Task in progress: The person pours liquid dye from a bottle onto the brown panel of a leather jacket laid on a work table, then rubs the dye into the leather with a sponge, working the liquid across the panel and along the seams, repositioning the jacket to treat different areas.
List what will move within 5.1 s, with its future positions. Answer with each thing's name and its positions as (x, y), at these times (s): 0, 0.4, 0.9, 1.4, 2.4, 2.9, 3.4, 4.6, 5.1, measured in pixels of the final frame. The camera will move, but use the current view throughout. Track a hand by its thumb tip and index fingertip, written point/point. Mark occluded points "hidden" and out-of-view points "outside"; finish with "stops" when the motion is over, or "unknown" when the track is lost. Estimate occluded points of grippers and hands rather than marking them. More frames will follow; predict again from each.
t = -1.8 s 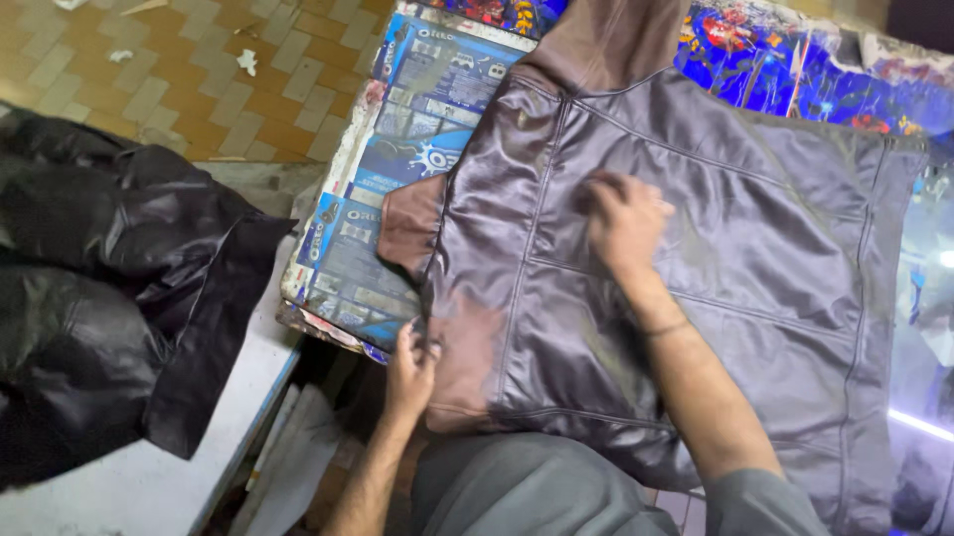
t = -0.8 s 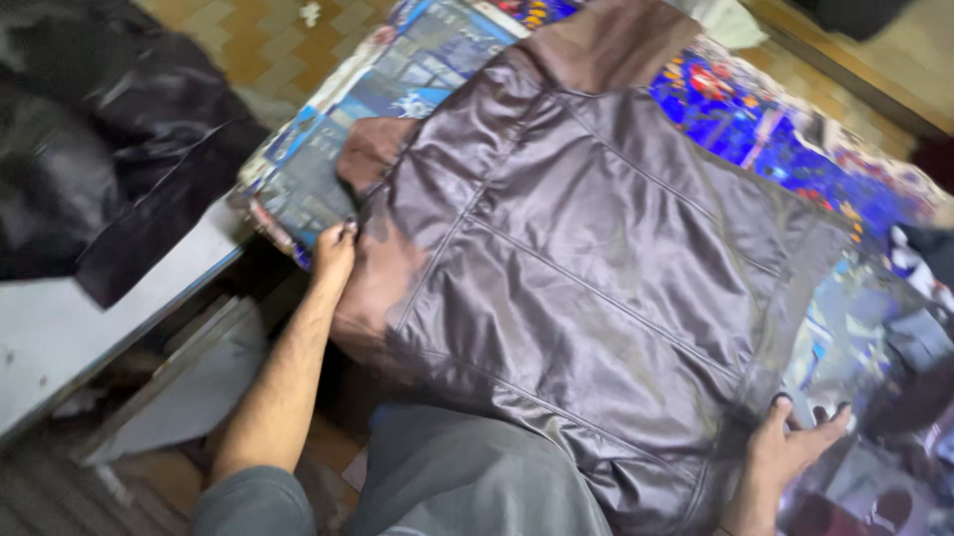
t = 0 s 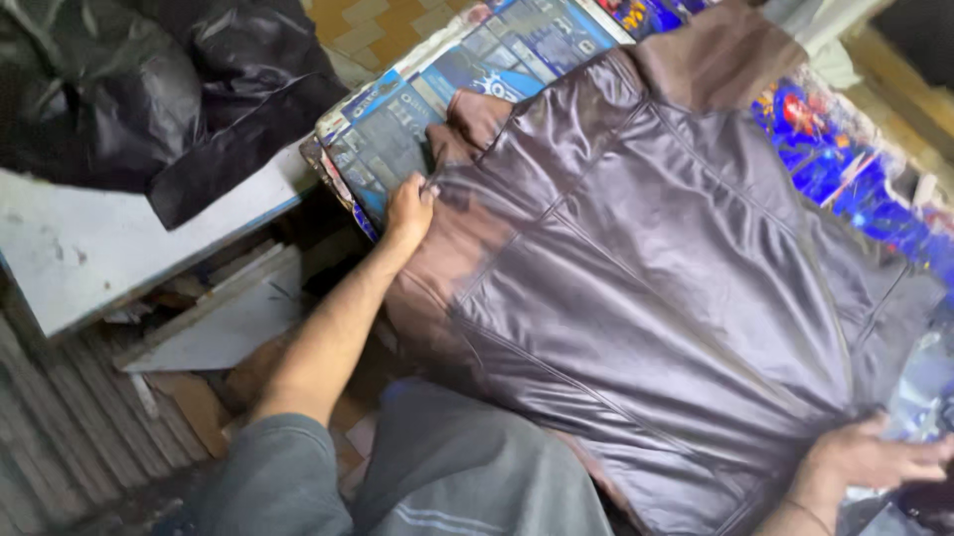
brown leather jacket: (656, 283) (643, 301) (635, 301) (617, 291) (617, 291) (617, 291) (641, 299) stops
dark dye-stained sponge: hidden hidden outside outside outside outside (703, 490) (480, 250) (528, 265)
left hand: (442, 185)/(429, 182) (457, 237)/(442, 198) (459, 268)/(445, 223) (440, 268)/(425, 243) (464, 275)/(450, 232) (467, 279)/(456, 235) (420, 271)/(403, 243) (444, 311)/(438, 313) (439, 308)/(438, 308)
right hand: (888, 406)/outside (875, 406)/(936, 425) outside outside outside outside (703, 508)/(707, 487) (492, 264)/(478, 243) (514, 277)/(508, 259)

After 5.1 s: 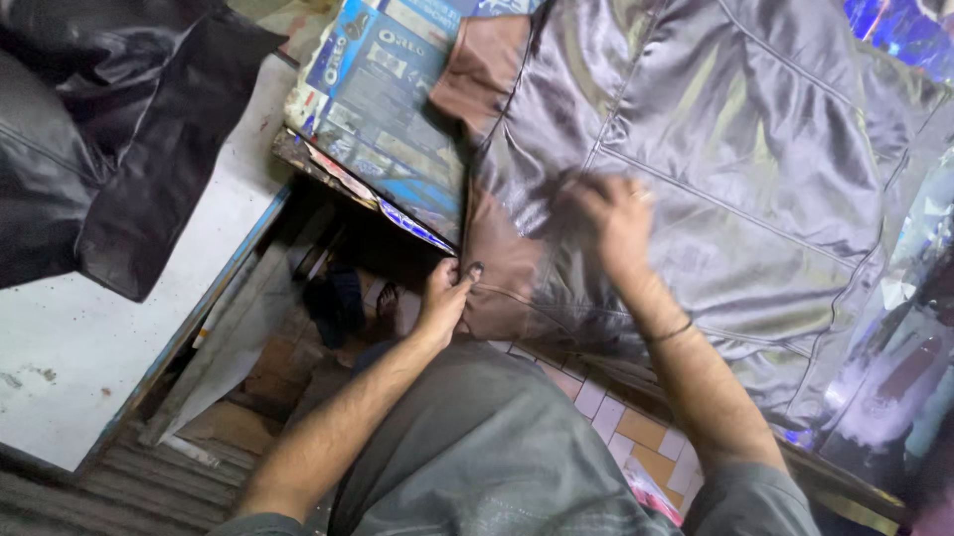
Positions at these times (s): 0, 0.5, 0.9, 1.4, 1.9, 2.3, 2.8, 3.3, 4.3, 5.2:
brown leather jacket: (698, 194) (695, 195) (694, 197) (697, 200) (694, 200) (696, 198) (691, 198) (693, 198) (684, 183) (665, 180)
dark dye-stained sponge: (581, 201) (570, 228) (542, 297) (521, 306) (508, 309) (499, 272) (553, 261) (579, 217) (536, 167) (506, 225)
left hand: (480, 269)/(475, 267) (479, 276)/(476, 268) (484, 308)/(485, 282) (478, 315)/(486, 280) (475, 318)/(487, 282) (474, 320)/(487, 278) (473, 319)/(486, 279) (477, 302)/(487, 286) (463, 185)/(441, 168) (485, 120)/(479, 94)
right hand: (568, 218)/(558, 200) (563, 242)/(550, 225) (542, 313)/(532, 288) (531, 327)/(525, 301) (510, 328)/(506, 305) (510, 294)/(500, 271) (540, 282)/(533, 259) (566, 230)/(557, 211) (536, 186)/(536, 159) (494, 239)/(488, 213)

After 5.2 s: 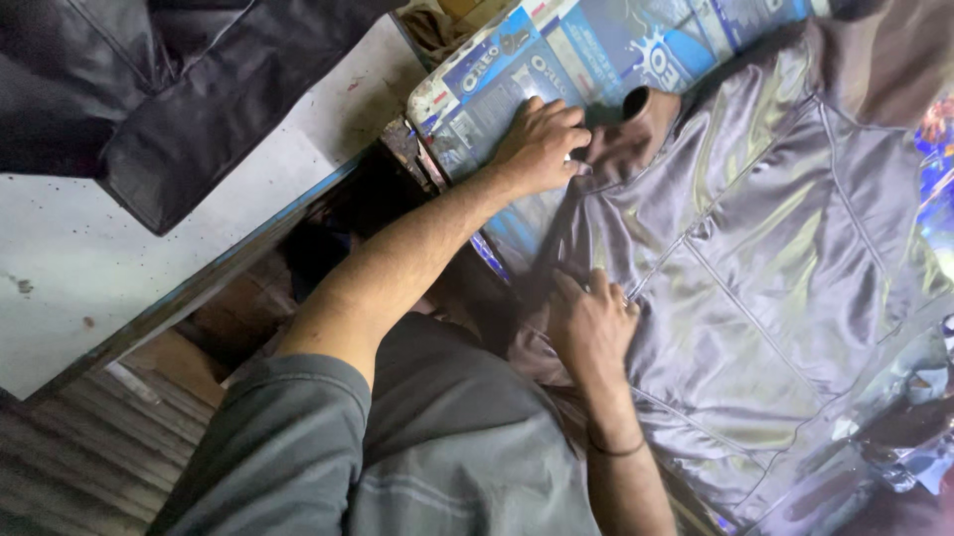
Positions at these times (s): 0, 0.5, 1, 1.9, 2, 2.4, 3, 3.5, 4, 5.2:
brown leather jacket: (738, 305) (737, 304) (736, 286) (734, 294) (733, 295) (734, 297) (734, 299) stops
dark dye-stained sponge: (572, 286) (594, 291) (607, 223) (589, 281) (584, 293) (568, 314) (602, 332) (560, 352) (570, 358) (562, 347)
left hand: (577, 171)/(582, 145) (569, 182)/(565, 157) (539, 312)/(529, 290) (547, 324)/(538, 305) (549, 325)/(539, 307) (551, 329)/(537, 304) (539, 330)/(530, 308) (530, 332)/(534, 313) (521, 332)/(530, 307) (515, 347)/(526, 314)
right hand: (556, 294)/(558, 266) (598, 306)/(599, 281) (599, 251)/(576, 242) (589, 298)/(563, 291) (588, 314)/(561, 304) (581, 324)/(551, 316) (600, 339)/(587, 320) (563, 359)/(553, 338) (566, 364)/(556, 345) (545, 358)/(551, 334)

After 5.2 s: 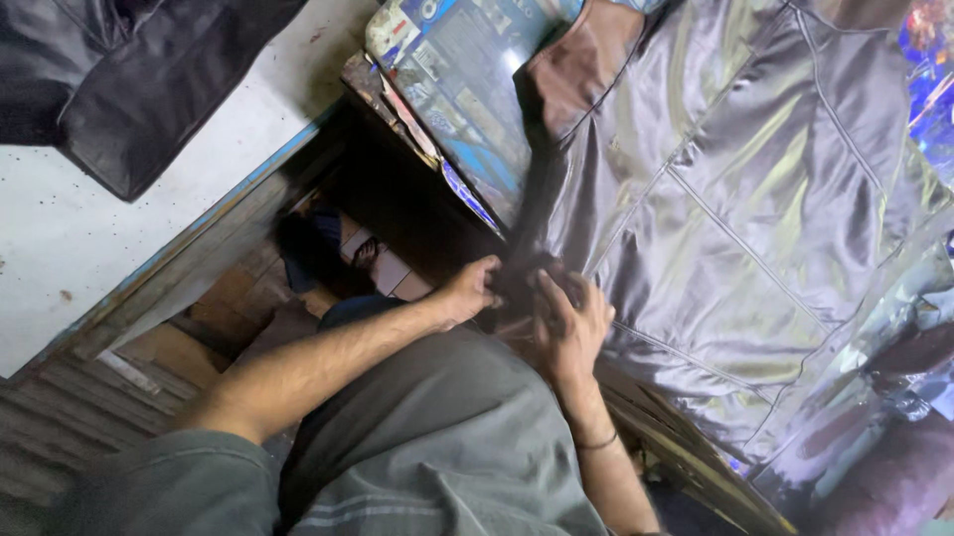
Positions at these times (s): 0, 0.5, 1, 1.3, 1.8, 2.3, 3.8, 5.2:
dark dye-stained sponge: (552, 286) (586, 301) (587, 244) (570, 255) (592, 213) (571, 151) (576, 305) (591, 257)
left hand: (509, 300)/(517, 266) (495, 303)/(505, 259) (488, 300)/(499, 269) (503, 176)/(489, 152) (549, 101)/(551, 47) (547, 103)/(565, 31) (520, 109)/(530, 38) (530, 99)/(532, 42)
right hand: (536, 300)/(539, 273) (578, 305)/(590, 290) (579, 250)/(582, 229) (571, 258)/(579, 242) (574, 221)/(584, 199) (558, 164)/(559, 139) (559, 309)/(569, 291) (573, 273)/(585, 250)

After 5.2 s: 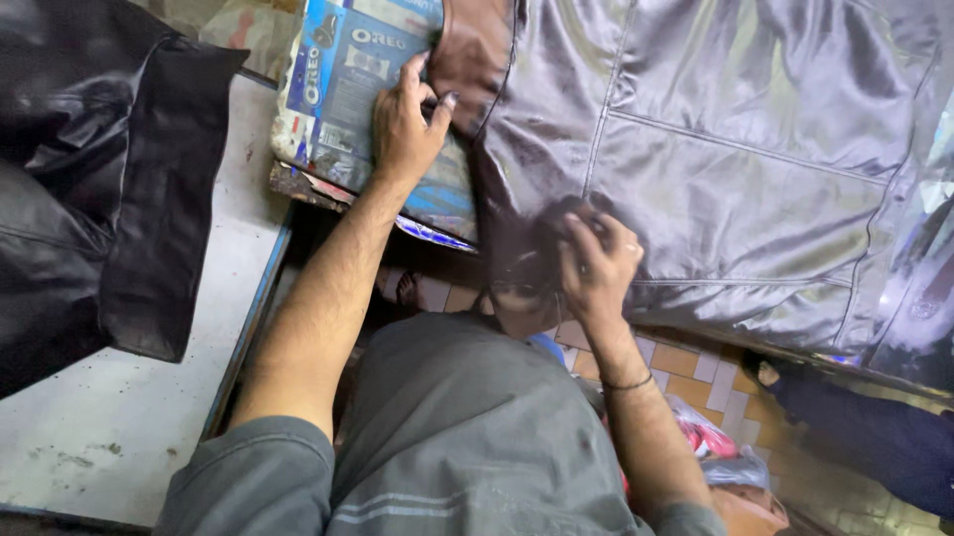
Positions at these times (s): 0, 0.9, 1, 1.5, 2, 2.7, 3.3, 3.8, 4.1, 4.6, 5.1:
brown leather jacket: (715, 140) (714, 139) (722, 140) (717, 139) (692, 144) (638, 137) (690, 142) stops
dark dye-stained sponge: (574, 226) (534, 101) (559, 104) (547, 86) (601, 181) (765, 310) (848, 316) (791, 290) (781, 283) (778, 278) (798, 279)
left hand: (452, 102)/(424, 52) (445, 105)/(424, 65) (445, 104)/(424, 66) (425, 89)/(407, 83) (404, 90)/(383, 82) (371, 75)/(356, 69) (617, 258)/(625, 241) (723, 366)/(758, 341) (718, 364)/(744, 357) (726, 379)/(738, 366) (717, 374)/(740, 361)
right hand: (564, 249)/(563, 223) (532, 118)/(530, 89) (549, 122)/(546, 93) (540, 109)/(534, 80) (578, 198)/(584, 171) (766, 320)/(784, 307) (862, 333)/(869, 316) (796, 301)/(794, 283) (788, 301)/(781, 283) (778, 295)/(773, 277) (785, 301)/(777, 282)

